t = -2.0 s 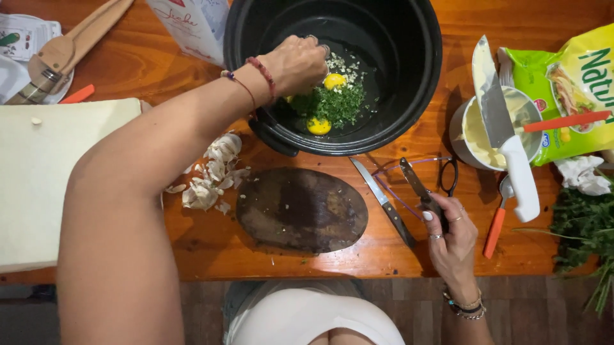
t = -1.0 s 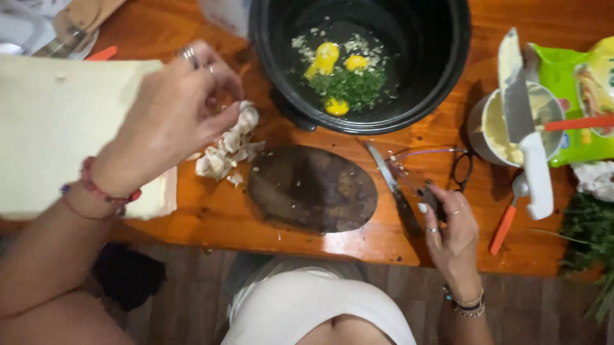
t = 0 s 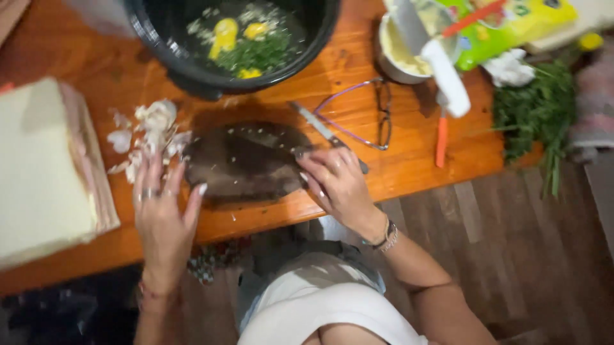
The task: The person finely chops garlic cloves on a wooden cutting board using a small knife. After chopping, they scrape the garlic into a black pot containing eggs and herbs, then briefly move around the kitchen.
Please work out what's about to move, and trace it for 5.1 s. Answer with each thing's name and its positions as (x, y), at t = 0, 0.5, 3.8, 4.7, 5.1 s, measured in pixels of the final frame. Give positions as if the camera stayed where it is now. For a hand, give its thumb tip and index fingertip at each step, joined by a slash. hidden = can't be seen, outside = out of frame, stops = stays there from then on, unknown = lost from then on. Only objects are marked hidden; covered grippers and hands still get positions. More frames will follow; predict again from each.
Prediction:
garlic-flecked knife with brown handle: (280, 146) (305, 146) stops
left hand: (201, 186)/(182, 163) (332, 236)/(331, 212) outside (456, 252)/(439, 245) (300, 204)/(268, 200)
right hand: (307, 178)/(298, 161) (419, 253)/(422, 247) outside (525, 243)/(517, 234) (372, 213)/(366, 192)

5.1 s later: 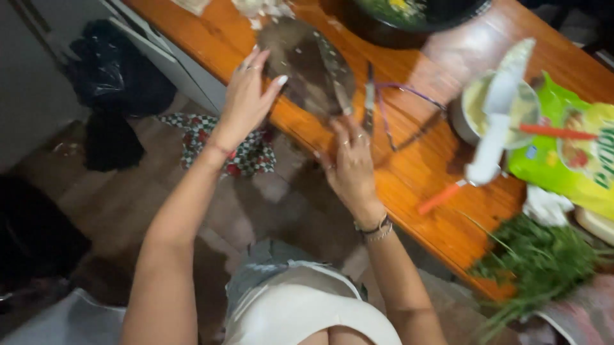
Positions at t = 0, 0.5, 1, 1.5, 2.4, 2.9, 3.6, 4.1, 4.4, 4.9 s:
dark oval wooden cutting board: (307, 69) (309, 48) (307, 37) (458, 5) (600, 30) (554, 8) (517, 22) (517, 22) (517, 22) hidden
garlic-flecked knife with brown handle: (336, 83) (336, 83) (344, 57) (485, 49) outside (566, 12) (545, 14) (545, 14) hidden hidden
small narrow knife with dark handle: (369, 101) (369, 101) (369, 101) (369, 101) (369, 101) (369, 101) (369, 101) (369, 101) (374, 84) (381, 136)
left hand: (284, 78)/(269, 51) (281, 20)/(274, 7) (260, 24)/(267, 15) outside outside (356, 34)/(360, 46) (360, 100)/(370, 78) (324, 71)/(332, 46) (317, 4)/outside (303, 84)/(308, 65)
right hand: (320, 150)/(334, 122) (315, 109)/(350, 70) (319, 101)/(365, 56) (527, 60)/(528, 52) outside (575, 28)/(565, 23) (582, 26)/(574, 21) (374, 136)/(378, 115) (369, 128)/(373, 102) (365, 172)/(384, 153)

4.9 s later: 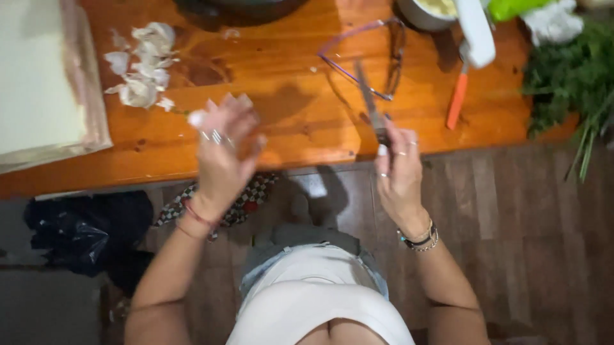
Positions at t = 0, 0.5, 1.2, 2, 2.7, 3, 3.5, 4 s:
small narrow knife with dark handle: (373, 113) (478, 202) (406, 188) (400, 188) (392, 166) (388, 153) (375, 117) (311, 84)
lighter brown oval wooden cutting board: hidden hidden hidden hidden (359, 158) (363, 215) (280, 132) (229, 116)
left hand: (264, 133)/(252, 115) (348, 175)/(349, 156) (348, 160)/(346, 148) (343, 159)/(335, 151) (317, 150)/(304, 149) (340, 218)/(342, 209) (244, 143)/(231, 107) (220, 160)/(198, 118)
right hand: (384, 149)/(386, 119) (462, 207)/(470, 209) (404, 192)/(405, 192) (398, 194)/(399, 192) (388, 149)/(382, 147) (411, 226)/(405, 212) (336, 136)/(348, 112) (294, 106)/(308, 100)

